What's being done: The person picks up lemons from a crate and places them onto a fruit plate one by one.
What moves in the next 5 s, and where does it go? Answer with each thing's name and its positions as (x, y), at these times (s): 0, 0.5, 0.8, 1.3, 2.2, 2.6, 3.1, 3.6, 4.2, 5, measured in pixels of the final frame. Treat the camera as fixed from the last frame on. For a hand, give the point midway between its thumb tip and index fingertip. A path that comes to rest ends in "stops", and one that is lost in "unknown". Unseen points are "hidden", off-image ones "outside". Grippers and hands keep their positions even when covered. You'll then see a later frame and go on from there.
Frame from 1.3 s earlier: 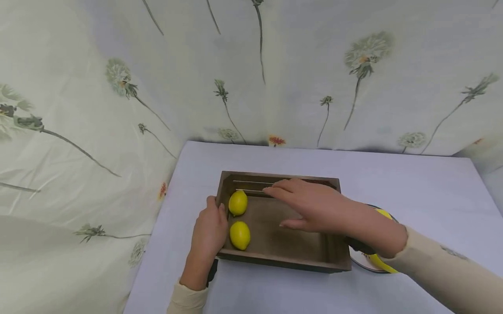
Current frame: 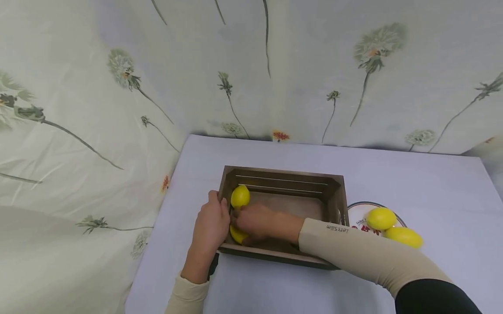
yellow lemon: (239, 233) (241, 235) (241, 234) (242, 234) (243, 224) (256, 214) (299, 203) (369, 202) (360, 219) (358, 219)
right hand: (250, 230) (252, 226) (253, 231) (252, 232) (252, 224) (262, 215) (304, 205) (369, 202) (364, 218) (362, 217)

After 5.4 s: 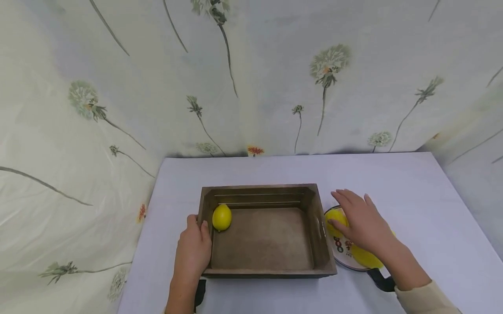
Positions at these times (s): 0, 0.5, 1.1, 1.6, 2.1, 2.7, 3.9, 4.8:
yellow lemon: (222, 217) (222, 217) (222, 217) (222, 222) (227, 231) (228, 231) (251, 220) (349, 222)
right hand: (337, 206) (292, 199) (241, 232) (236, 224) (240, 225) (240, 226) (260, 220) (351, 220)

